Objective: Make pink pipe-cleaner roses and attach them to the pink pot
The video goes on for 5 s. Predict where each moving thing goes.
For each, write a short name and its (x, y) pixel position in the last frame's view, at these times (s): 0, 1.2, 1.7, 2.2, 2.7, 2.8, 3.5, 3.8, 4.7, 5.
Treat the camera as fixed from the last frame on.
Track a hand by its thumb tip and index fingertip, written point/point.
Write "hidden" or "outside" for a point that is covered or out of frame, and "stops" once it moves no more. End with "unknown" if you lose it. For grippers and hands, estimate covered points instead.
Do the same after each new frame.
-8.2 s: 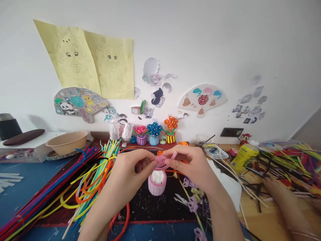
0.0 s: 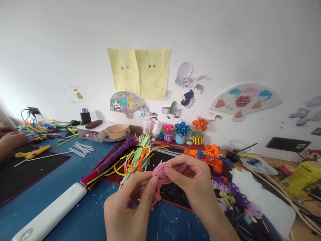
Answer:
pink pipe-cleaner coil: (162, 173) (169, 181) (164, 178) (167, 181) (167, 179) (167, 179) (167, 180) (167, 180) stops
left hand: (156, 177)/(157, 178) (166, 177)/(164, 192) (161, 175)/(161, 182) (164, 176)/(164, 188) (161, 177)/(162, 186) (161, 177)/(161, 186) (157, 173)/(158, 182) (154, 174)/(156, 181) (167, 181)/(166, 182) (164, 180)/(165, 186)
right hand: (163, 168)/(163, 168) (166, 185)/(168, 180) (160, 185)/(161, 180) (161, 191)/(164, 184) (164, 185)/(165, 179) (165, 185)/(165, 180) (167, 190)/(169, 183) (166, 191)/(170, 184) (167, 180)/(166, 180) (165, 185)/(165, 180)

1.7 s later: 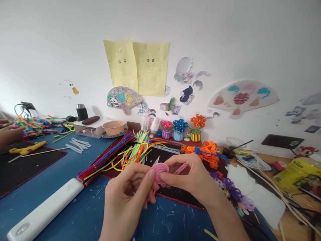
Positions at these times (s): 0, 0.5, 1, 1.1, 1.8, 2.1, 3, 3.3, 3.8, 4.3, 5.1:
pink pipe-cleaner coil: (160, 173) (163, 177) (163, 175) (163, 175) (163, 175) (163, 175) (166, 174) (165, 175) (165, 171) (166, 169) (167, 173)
left hand: (157, 171)/(157, 177) (160, 171)/(160, 183) (157, 172)/(157, 181) (156, 173)/(157, 181) (153, 169)/(154, 178) (150, 169)/(152, 177) (163, 176)/(162, 178) (160, 175)/(161, 181) (163, 176)/(161, 185) (167, 178)/(166, 178) (160, 177)/(161, 177)
right hand: (156, 180)/(157, 176) (157, 186)/(160, 179) (160, 180)/(161, 175) (161, 180)/(161, 175) (162, 185)/(165, 179) (162, 186)/(166, 179) (163, 176)/(162, 175) (161, 181)/(161, 175) (161, 175)/(163, 169) (164, 169)/(164, 169) (164, 172)/(163, 172)

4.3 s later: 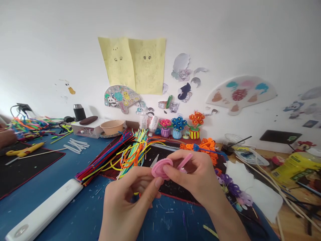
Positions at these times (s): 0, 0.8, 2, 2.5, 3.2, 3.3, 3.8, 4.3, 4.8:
left hand: (163, 177)/(162, 177) (157, 176)/(157, 176) (158, 172)/(157, 177) (158, 170)/(158, 175) (160, 171)/(161, 176) (159, 171)/(160, 174) (157, 169)/(158, 175) (163, 172)/(160, 172) (163, 167)/(163, 167)
right hand: (161, 168)/(161, 168) (161, 171)/(159, 171) (156, 165)/(157, 172) (160, 170)/(161, 175) (160, 170)/(161, 169) (159, 169)/(162, 168) (159, 176)/(162, 180) (159, 175)/(160, 177) (160, 176)/(164, 177)

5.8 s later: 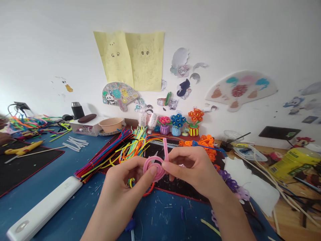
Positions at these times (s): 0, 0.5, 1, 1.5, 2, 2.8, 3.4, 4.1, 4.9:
pink pipe-cleaner coil: (154, 169) (156, 170) (156, 171) (157, 165) (157, 163) (161, 168) (158, 159) (162, 166) (161, 168)
left hand: (160, 168)/(157, 177) (154, 161)/(158, 167) (163, 166)/(164, 169) (156, 161)/(155, 163) (154, 165)/(152, 171) (161, 173)/(162, 172) (159, 161)/(155, 163) (161, 165)/(160, 168) (162, 167)/(159, 170)
right hand: (158, 168)/(162, 171) (157, 168)/(162, 170) (157, 170)/(161, 172) (153, 167)/(155, 168) (153, 163)/(156, 162) (158, 172)/(159, 168) (154, 158)/(156, 160) (156, 162)/(156, 167) (157, 168)/(161, 171)

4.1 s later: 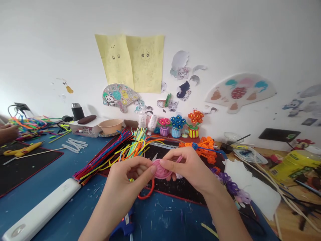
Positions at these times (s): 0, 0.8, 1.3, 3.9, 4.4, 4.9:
pink pipe-cleaner coil: (161, 169) (161, 170) (164, 212) (135, 226) (127, 238) outside
left hand: (160, 168)/(160, 170) (162, 169)/(159, 173) (162, 207)/(159, 214) unknown
right hand: (155, 164)/(156, 169) (156, 170)/(161, 174) (166, 205)/(164, 212) (142, 228)/(136, 227) (137, 237)/(126, 235) outside

